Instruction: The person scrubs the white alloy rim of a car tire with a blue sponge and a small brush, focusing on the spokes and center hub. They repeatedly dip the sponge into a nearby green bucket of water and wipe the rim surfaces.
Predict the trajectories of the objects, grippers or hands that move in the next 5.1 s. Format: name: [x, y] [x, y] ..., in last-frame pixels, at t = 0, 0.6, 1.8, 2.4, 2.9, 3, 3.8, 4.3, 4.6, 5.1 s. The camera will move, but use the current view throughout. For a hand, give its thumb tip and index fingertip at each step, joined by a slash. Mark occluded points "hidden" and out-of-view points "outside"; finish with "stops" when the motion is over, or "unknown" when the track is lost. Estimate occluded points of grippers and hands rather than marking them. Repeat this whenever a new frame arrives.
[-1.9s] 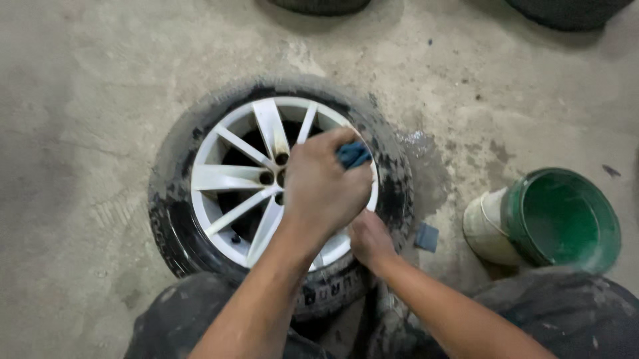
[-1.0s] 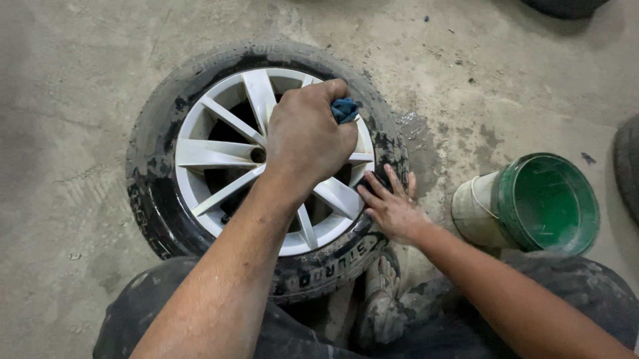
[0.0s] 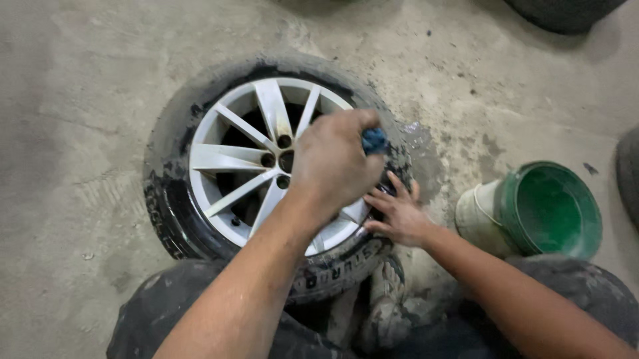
crumpled blue cloth: [373, 141] [368, 133] [368, 133] [369, 132] [366, 127] [372, 130] [364, 128] [360, 128] stops
small black scrubbing pad: [381, 191] [369, 185] [368, 186] [371, 190] [362, 184] [366, 186] [356, 209] [366, 213] [395, 171] [368, 187]
left hand: [371, 147]/[377, 129] [369, 143]/[372, 124] [374, 147]/[374, 122] [370, 141]/[374, 125] [368, 141]/[372, 120] [378, 141]/[377, 119] [361, 139]/[369, 118] [357, 136]/[365, 116] [356, 140]/[365, 116] [356, 142]/[363, 122]
right hand: [360, 225]/[361, 192] [354, 211]/[360, 195] [352, 201]/[356, 196] [350, 206]/[356, 195] [349, 203]/[354, 195] [349, 203]/[354, 194] [356, 200]/[354, 202] [367, 212]/[372, 217] [388, 174]/[387, 172] [367, 190]/[370, 186]

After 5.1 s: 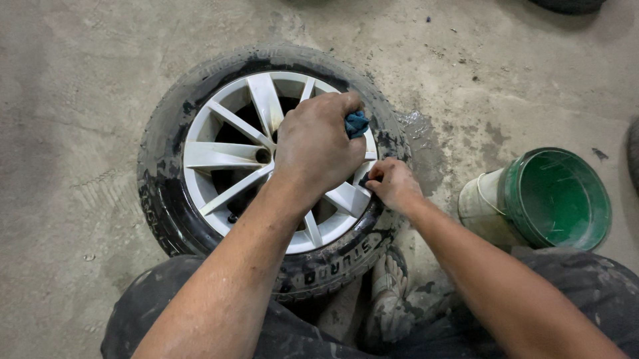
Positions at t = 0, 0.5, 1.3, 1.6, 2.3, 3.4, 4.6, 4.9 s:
crumpled blue cloth: [356, 124] [360, 126] [361, 133] [364, 129] [367, 132] [364, 128] [367, 136] [369, 134]
small black scrubbing pad: [369, 181] [371, 179] [374, 177] [367, 180] [371, 184] [394, 154] hidden hidden
left hand: [351, 134]/[358, 113] [354, 137]/[361, 114] [356, 142]/[364, 121] [361, 141]/[366, 115] [362, 144]/[367, 126] [358, 138]/[360, 122] [365, 149]/[367, 124] [372, 149]/[369, 124]
right hand: [367, 184]/[371, 179] [350, 171]/[355, 143] [362, 203]/[360, 187] [349, 204]/[353, 185] [356, 218]/[361, 186] [387, 159]/[389, 151] [384, 180]/[379, 175] [375, 176]/[364, 169]

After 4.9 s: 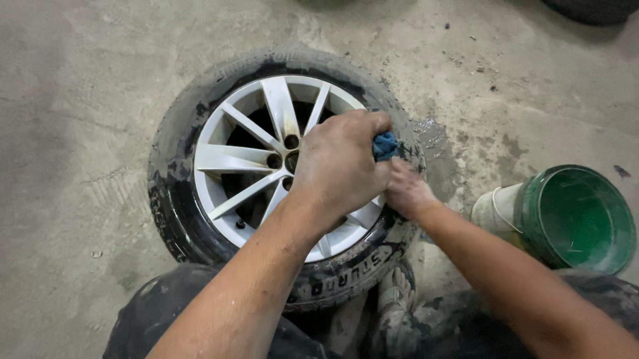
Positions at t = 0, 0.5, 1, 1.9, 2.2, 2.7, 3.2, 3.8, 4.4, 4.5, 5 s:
crumpled blue cloth: [385, 146] [385, 145] [385, 144] [380, 146] [381, 148] [377, 141] [380, 141] [361, 144] [361, 148] [357, 145] [359, 143]
left hand: [387, 161]/[385, 136] [390, 154]/[388, 134] [388, 161]/[384, 134] [373, 159]/[380, 134] [378, 160]/[382, 137] [373, 156]/[377, 131] [389, 157]/[377, 135] [359, 154]/[361, 141] [358, 154]/[365, 136] [358, 157]/[359, 137] [362, 154]/[358, 137]
right hand: [385, 184]/[374, 176] [367, 177]/[358, 162] [368, 189]/[350, 175] [399, 202]/[386, 191] [398, 202]/[382, 192] [391, 198]/[385, 190] [385, 173]/[392, 166] [342, 169]/[343, 158] [347, 161]/[352, 151] [365, 178]/[370, 160] [371, 174]/[394, 157]

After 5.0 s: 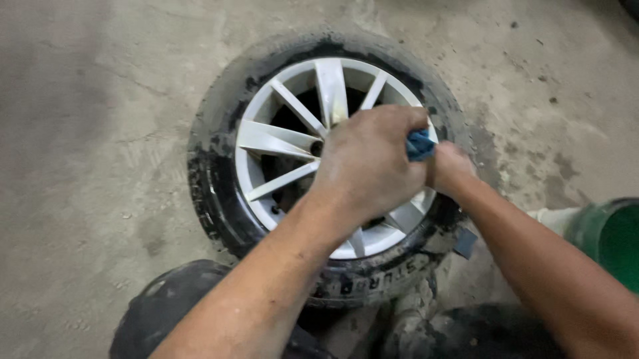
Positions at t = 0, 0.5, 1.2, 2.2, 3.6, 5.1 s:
left hand: [421, 157]/[418, 137] [421, 158]/[420, 139] [425, 158]/[426, 123] [410, 164]/[419, 143] [415, 166]/[424, 133] [419, 169]/[419, 135]
right hand: [405, 173]/[431, 160] [423, 176]/[429, 171] [398, 168]/[408, 162] [371, 167]/[379, 153] [373, 167]/[384, 141] [371, 151]/[373, 126]

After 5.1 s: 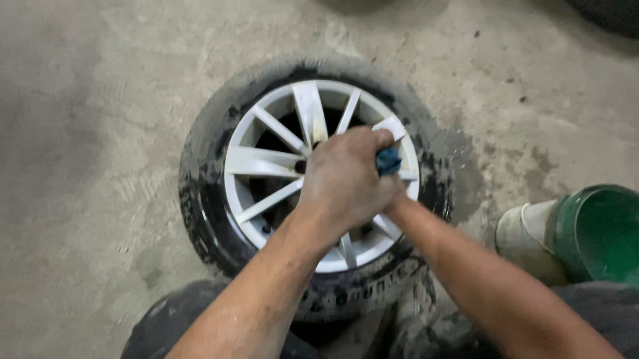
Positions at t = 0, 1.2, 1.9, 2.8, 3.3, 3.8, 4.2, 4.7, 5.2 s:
crumpled blue cloth: [387, 161] [366, 153] [314, 206] [238, 258] [222, 223] [245, 174] [490, 144] [534, 232] [551, 228]
car tire with white alloy rim: [321, 174] [321, 174] [321, 174] [318, 163] [321, 154] [329, 184] stops
left hand: [396, 176]/[392, 146] [366, 161]/[372, 148] [326, 218]/[300, 200] [227, 234]/[206, 263] [216, 192]/[179, 212] [248, 147]/[230, 147] [365, 170]/[342, 146] [320, 240]/[294, 207] [342, 261]/[316, 219]
right hand: [356, 164]/[356, 140] [431, 163]/[425, 158] [387, 179]/[386, 176] [340, 200]/[363, 184] [329, 197]/[358, 187] [337, 238]/[347, 206] [508, 161]/[513, 161] [521, 243]/[525, 235] [551, 216]/[547, 205]

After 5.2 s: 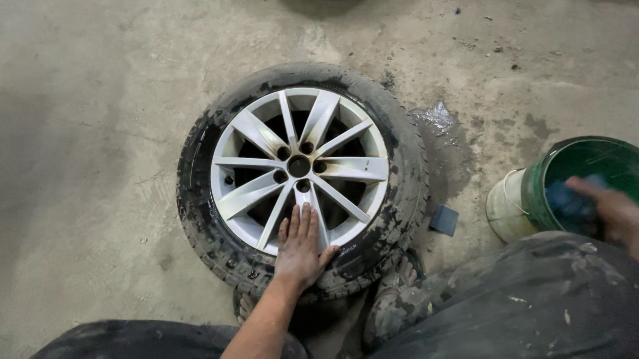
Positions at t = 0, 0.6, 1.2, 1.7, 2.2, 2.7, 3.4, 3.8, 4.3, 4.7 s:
crumpled blue cloth: [573, 200] [340, 161] [363, 154] [318, 192] [302, 186] [338, 177] [349, 125] [324, 183] [341, 207] [346, 203]
small black scrubbing pad: hidden hidden hidden hidden [415, 177] [384, 156] [396, 127] [369, 184] hidden hidden
left hand: [336, 246]/[310, 208] [345, 216]/[324, 181] [354, 240]/[341, 201] [296, 177]/[320, 174] [289, 159]/[292, 151] [365, 175]/[357, 170] [374, 118]/[368, 95] [359, 205]/[369, 186] [379, 225]/[366, 215] [373, 222]/[372, 213]
right hand: [570, 187]/[567, 176] [337, 151]/[347, 152] [349, 152]/[357, 145] [327, 223]/[298, 171] [411, 154]/[403, 130] [385, 146]/[391, 109] [404, 104]/[406, 98] [362, 201]/[369, 197] [329, 268]/[343, 228] [323, 271]/[339, 221]

